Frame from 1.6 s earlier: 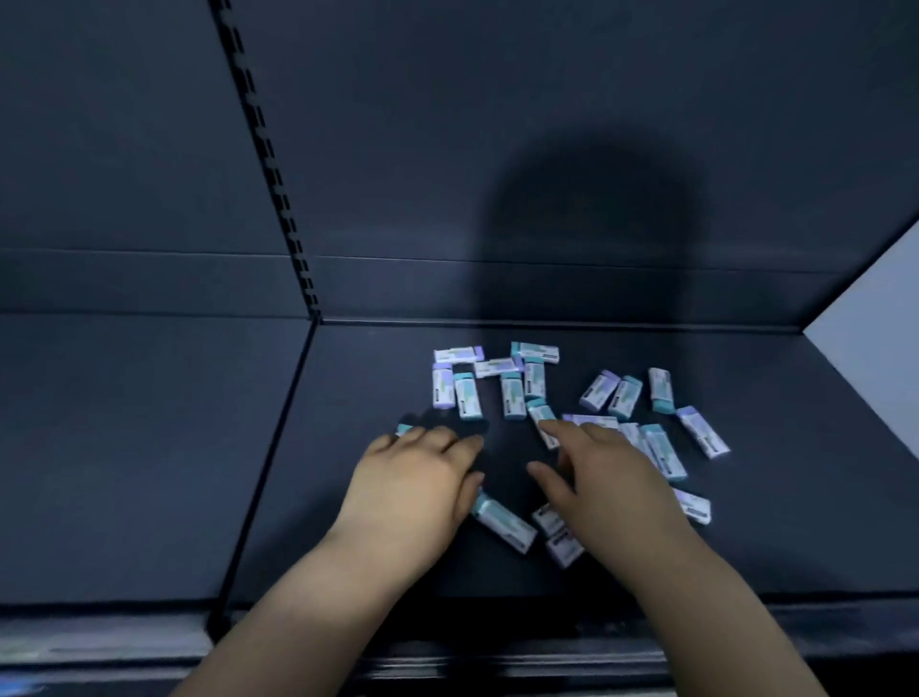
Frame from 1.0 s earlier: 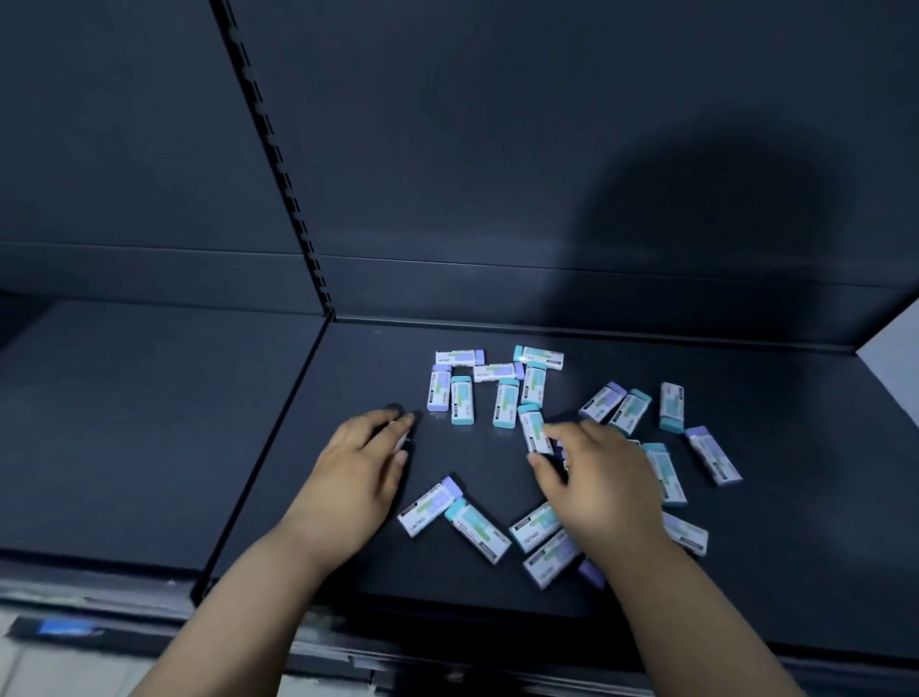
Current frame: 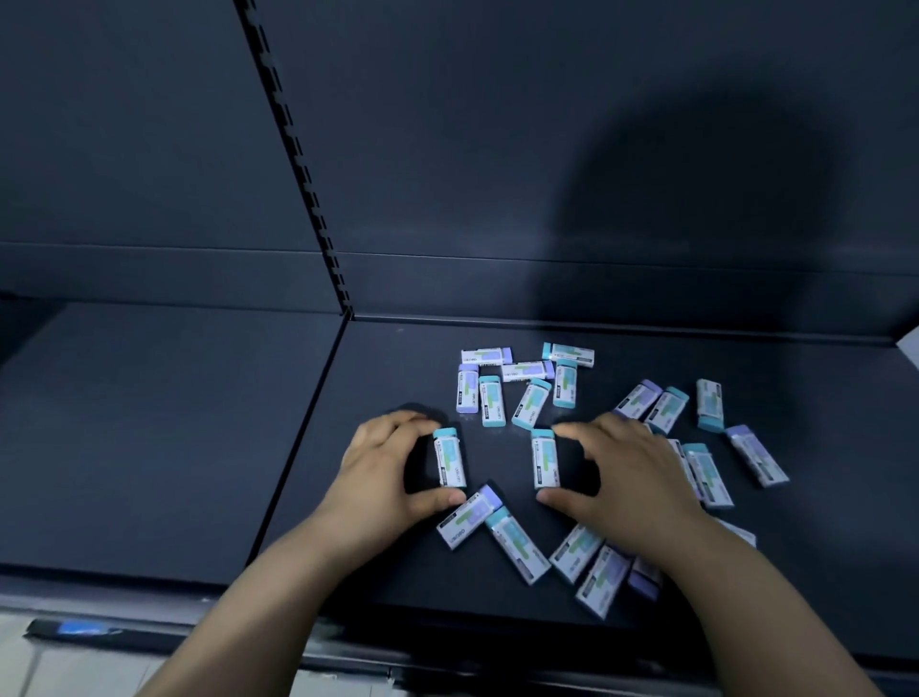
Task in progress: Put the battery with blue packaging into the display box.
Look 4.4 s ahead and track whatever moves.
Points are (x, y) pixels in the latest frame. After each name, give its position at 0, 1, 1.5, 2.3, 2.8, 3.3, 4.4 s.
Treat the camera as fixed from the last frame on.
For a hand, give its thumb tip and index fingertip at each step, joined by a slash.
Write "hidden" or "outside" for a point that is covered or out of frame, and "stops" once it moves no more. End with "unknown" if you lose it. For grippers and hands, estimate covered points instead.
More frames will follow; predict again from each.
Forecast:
small blue-and-white pack: (449, 458) (476, 444) (472, 421) (205, 470) outside outside outside
small blue-and-white pack: (544, 460) (528, 448) (534, 427) (263, 465) (11, 446) outside outside
left hand: (472, 499)/(444, 416) (490, 470)/(491, 396) (490, 463)/(483, 380) (219, 517)/(228, 429) outside outside outside
right hand: (530, 485)/(544, 413) (517, 476)/(524, 407) (522, 469)/(530, 402) (248, 507)/(279, 434) outside/(45, 418) outside outside

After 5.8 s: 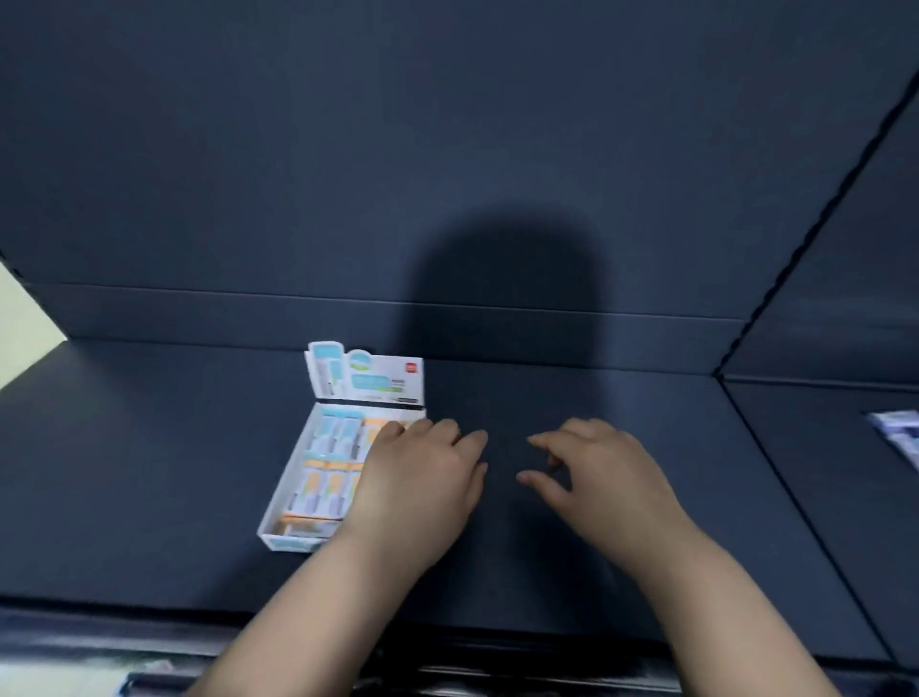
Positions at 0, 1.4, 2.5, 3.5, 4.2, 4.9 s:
small blue-and-white pack: outside outside outside outside outside (716, 572)
small blue-and-white pack: outside outside outside outside outside (778, 559)
left hand: (469, 487)/(466, 453) outside outside outside outside (720, 629)/(669, 527)
right hand: (511, 461)/(515, 418) outside outside outside outside (777, 598)/(755, 489)

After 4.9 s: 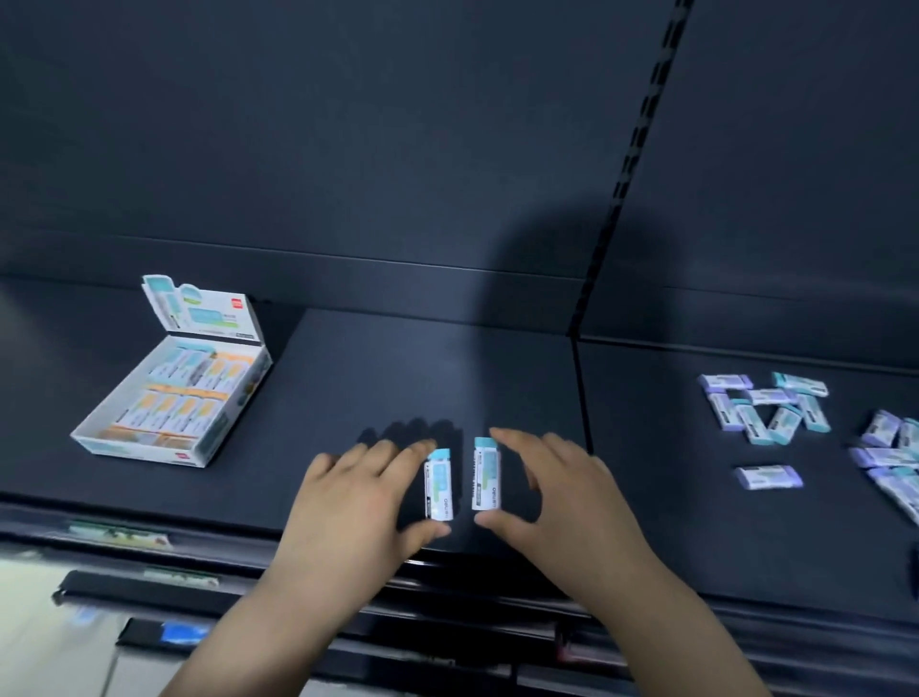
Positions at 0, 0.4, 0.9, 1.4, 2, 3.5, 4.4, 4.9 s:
small blue-and-white pack: (439, 484) (354, 452) (170, 383) (189, 367) (201, 366) stops
small blue-and-white pack: (487, 474) (390, 441) (177, 390) (196, 369) (215, 367) (223, 370) stops
left hand: (445, 535)/(423, 449) (363, 487)/(339, 424) (159, 433)/(162, 363) (198, 378)/(211, 313) (207, 372)/(226, 323) (145, 402)/(160, 372) (409, 497)/(420, 424) (528, 461)/(543, 399)
right hand: (473, 504)/(484, 415) (381, 472)/(385, 389) (171, 418)/(202, 346) (187, 391)/(215, 329) (199, 382)/(226, 337) (164, 394)/(192, 364) (447, 493)/(477, 431) (561, 479)/(586, 430)

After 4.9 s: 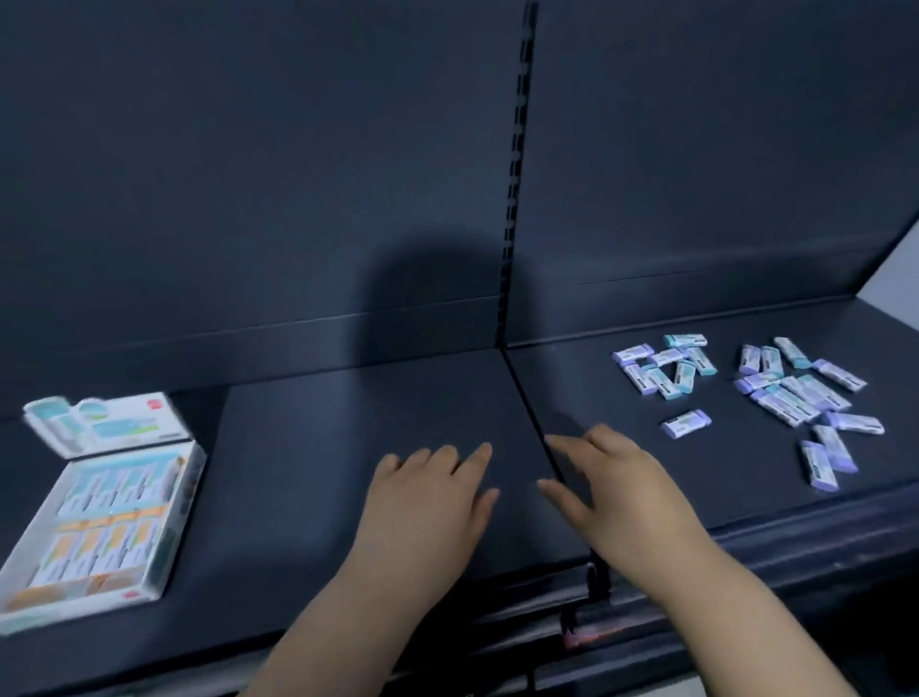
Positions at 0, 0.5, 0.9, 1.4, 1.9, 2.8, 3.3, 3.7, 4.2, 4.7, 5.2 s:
small blue-and-white pack: (794, 402) (794, 402) (794, 402) (794, 402) (794, 402) (791, 402) (807, 376) (754, 412) (698, 430) (603, 457) (348, 538)
small blue-and-white pack: (826, 392) (826, 392) (826, 392) (826, 392) (826, 392) (824, 390) (828, 366) (779, 404) (739, 411) (647, 442) (426, 519)
left hand: (503, 475)/(498, 414) (641, 473)/(627, 432) (828, 451)/(804, 397) (762, 463)/(739, 429) (828, 395)/(794, 357) (811, 411)/(755, 370) (821, 389)/(779, 336) (768, 427)/(733, 366) (719, 469)/(676, 404) (627, 505)/(579, 441) (359, 607)/(322, 519)
right hand: (533, 481)/(541, 431) (699, 481)/(703, 441) (883, 439)/(861, 397) (851, 406)/(827, 371) (837, 388)/(807, 353) (831, 411)/(782, 362) (823, 389)/(798, 337) (771, 426)/(750, 363) (737, 435)/(710, 373) (644, 470)/(616, 403) (419, 550)/(406, 459)

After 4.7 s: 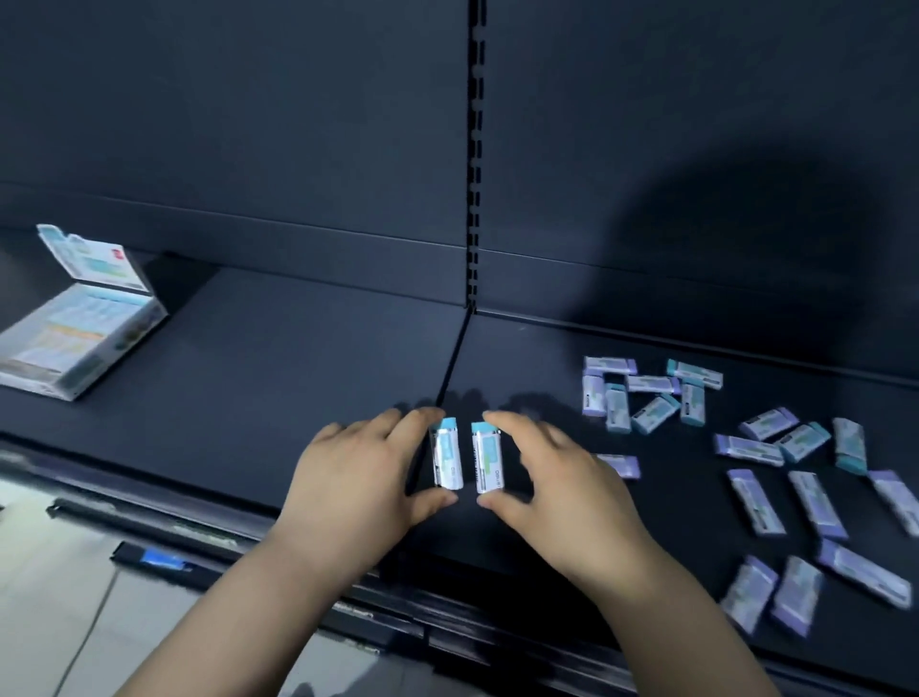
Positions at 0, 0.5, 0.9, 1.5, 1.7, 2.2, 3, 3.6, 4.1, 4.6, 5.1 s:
small blue-and-white pack: hidden (124, 317) (124, 317) (124, 317) (124, 317) (124, 317) (124, 317) (124, 317) (116, 314) (105, 308) (107, 309)
small blue-and-white pack: (447, 453) (173, 415) (149, 382) (59, 323) (16, 305) (14, 332) (32, 336) (24, 334) hidden hidden hidden
small blue-and-white pack: (488, 457) (239, 427) (185, 383) (113, 324) (103, 317) (155, 322) (175, 330) (171, 326) (178, 320) stops
left hand: (446, 513)/(428, 425) (157, 474)/(160, 391) (129, 443)/(133, 365) (39, 378)/(51, 312) (15, 333)/(38, 273) (5, 349)/(58, 305) (32, 341)/(65, 299) (25, 342)/(59, 296) (40, 312)/(76, 278) (64, 328)/(104, 290) (63, 319)/(106, 291)
right hand: (474, 485)/(478, 400) (196, 449)/(219, 365) (135, 405)/(155, 322) (51, 335)/(79, 266) (39, 321)/(71, 257) (88, 318)/(126, 271) (109, 318)/(132, 300) (84, 314)/(112, 300) (76, 317)/(111, 303) (82, 305)/(110, 318) (95, 307)/(124, 307)

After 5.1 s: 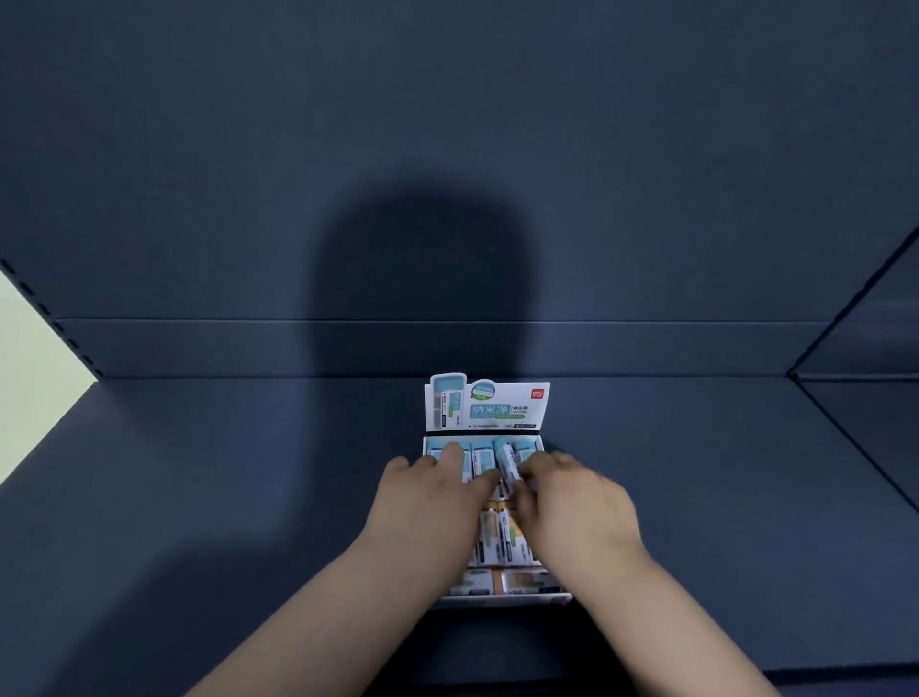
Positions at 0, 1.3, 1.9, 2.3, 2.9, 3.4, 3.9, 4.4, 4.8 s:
left hand: (472, 492)/(501, 442) (458, 505)/(473, 458) (424, 586)/(447, 523) (443, 484)/(459, 431) (424, 551)/(435, 503) (452, 505)/(471, 450) (404, 512)/(423, 460) (432, 574)/(449, 546) (555, 557)/(543, 516)
right hand: (515, 467)/(517, 456) (497, 477)/(490, 448) (474, 481)/(463, 426) (468, 475)/(471, 434) (505, 467)/(502, 432) (538, 481)/(528, 472) (535, 503)/(525, 476) (570, 545)/(556, 488) (680, 546)/(657, 486)

